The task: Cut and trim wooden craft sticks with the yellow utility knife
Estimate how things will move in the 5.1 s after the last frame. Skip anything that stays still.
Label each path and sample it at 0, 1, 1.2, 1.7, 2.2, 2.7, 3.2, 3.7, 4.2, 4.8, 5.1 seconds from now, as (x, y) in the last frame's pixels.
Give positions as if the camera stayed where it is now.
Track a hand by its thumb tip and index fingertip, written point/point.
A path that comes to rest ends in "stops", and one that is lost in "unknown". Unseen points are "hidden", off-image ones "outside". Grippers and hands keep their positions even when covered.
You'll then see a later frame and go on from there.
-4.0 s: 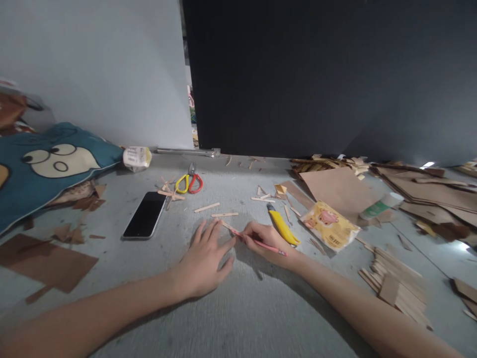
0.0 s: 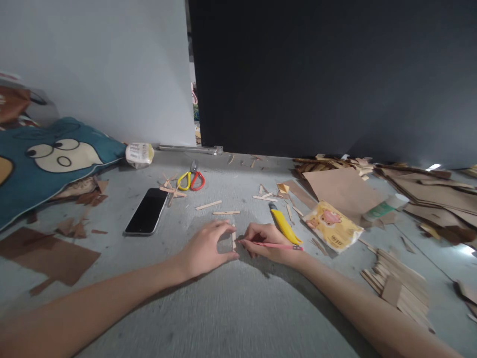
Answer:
pink pencil: (271, 245) (271, 244) (271, 244) (270, 244) (271, 245) (270, 244) (270, 243) (275, 235) (276, 235) (273, 245) (252, 246)
wooden craft stick: (233, 240) (233, 240) (234, 240) (233, 240) (233, 240) (233, 240) (234, 239) (234, 240) (229, 246) (235, 235) (225, 209)
left hand: (236, 255)/(236, 232) (236, 256)/(236, 232) (236, 255)/(236, 232) (236, 255)/(236, 232) (236, 255)/(236, 232) (237, 255)/(236, 232) (236, 255)/(236, 232) (235, 250)/(237, 232) (227, 233)/(236, 233) (221, 231)/(220, 238) (219, 219)/(220, 227)
right hand: (239, 243)/(250, 247) (239, 242)/(249, 246) (238, 242)/(249, 246) (238, 243)/(249, 247) (239, 243)/(250, 247) (238, 241)/(249, 246) (238, 242)/(249, 245) (246, 225)/(255, 232) (248, 221)/(256, 229) (253, 222)/(249, 220) (250, 230)/(238, 227)

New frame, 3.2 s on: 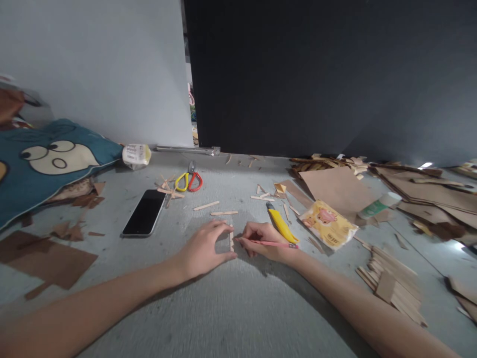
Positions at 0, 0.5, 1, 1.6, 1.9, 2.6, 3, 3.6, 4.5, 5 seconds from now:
pink pencil: (267, 243) (272, 235) (273, 235) (270, 244) (249, 246) (247, 254) (249, 256) (250, 255) (254, 252) (254, 252)
wooden craft stick: (232, 240) (231, 241) (227, 246) (233, 235) (223, 210) (218, 213) (219, 218) (222, 228) (218, 211) (219, 211)
left hand: (234, 255)/(233, 232) (233, 250)/(234, 233) (225, 234)/(234, 233) (219, 231)/(218, 238) (216, 220)/(218, 228) (214, 218)/(216, 222) (211, 219)/(216, 211) (211, 222)/(211, 227) (208, 213)/(210, 216) (208, 213)/(210, 216)
right hand: (235, 242)/(247, 245) (244, 226)/(252, 232) (246, 221)/(253, 229) (250, 222)/(246, 220) (247, 230)/(236, 227) (244, 231)/(234, 232) (244, 231)/(233, 236) (244, 231)/(235, 235) outside unknown

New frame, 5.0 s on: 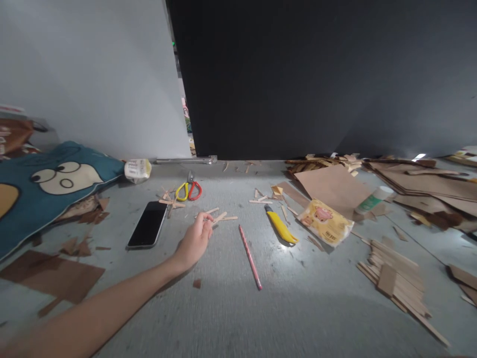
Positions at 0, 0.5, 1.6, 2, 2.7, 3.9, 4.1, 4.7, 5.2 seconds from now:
yellow utility knife: (279, 226) (279, 226) (264, 218) (262, 218) (259, 216) (258, 217) (257, 217) (257, 218) (248, 219)
wooden craft stick: (219, 218) (228, 218) (239, 201) (238, 205) (239, 201) (241, 202) (240, 202) (234, 206) (234, 206)
left hand: (209, 220)/(211, 223) (218, 220)/(222, 226) (234, 208)/(235, 216) (236, 209)/(236, 217) (234, 206)/(233, 215) (235, 206)/(236, 215) (236, 206)/(236, 216) (227, 208)/(224, 218) (228, 208)/(225, 217)

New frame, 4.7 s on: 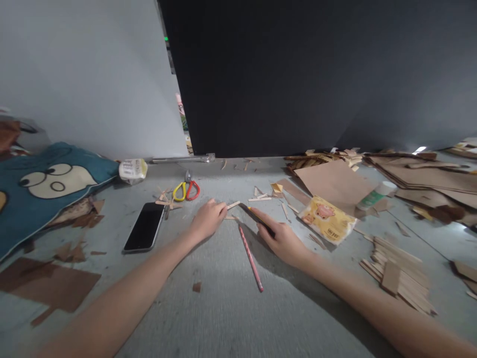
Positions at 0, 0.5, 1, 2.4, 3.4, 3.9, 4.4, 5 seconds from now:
yellow utility knife: (257, 218) (247, 218) (251, 212) (278, 232) (271, 237) (273, 237) (273, 238) (270, 234)
wooden craft stick: (233, 205) (233, 205) (235, 214) (240, 230) (239, 232) stops
left hand: (225, 208)/(223, 218) (227, 207)/(224, 217) (227, 210)/(223, 222) (237, 244)/(246, 224) (233, 248)/(245, 223) (233, 248)/(246, 224) (233, 248)/(245, 223) (234, 249)/(244, 228)
right hand: (258, 227)/(248, 210) (247, 225)/(239, 210) (250, 220)/(244, 206) (254, 227)/(247, 225) (252, 235)/(240, 234) (251, 229)/(240, 231) (251, 231)/(239, 233) (246, 229)/(239, 237)

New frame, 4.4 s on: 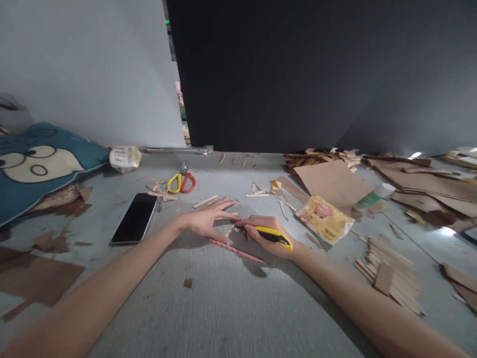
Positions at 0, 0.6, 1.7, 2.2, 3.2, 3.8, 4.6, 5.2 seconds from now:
yellow utility knife: (269, 235) (266, 231) (268, 217) (253, 220) (256, 208) (262, 212) (272, 219) (269, 224)
wooden craft stick: (232, 230) (232, 228) (226, 201) (228, 210) (229, 196) (232, 221) (237, 218) (237, 220)
left hand: (227, 243)/(240, 219) (228, 244)/(239, 224) (224, 209)/(225, 209) (216, 201)/(220, 203) (219, 201)/(219, 208) (230, 212)/(232, 213) (240, 228)/(240, 215) (243, 228)/(240, 214)
right hand: (247, 227)/(235, 229) (243, 225)/(235, 232) (251, 215)/(252, 198) (255, 209)/(257, 204) (252, 212)/(247, 198) (264, 210)/(253, 213) (255, 210)/(255, 206) (247, 217)/(248, 222)

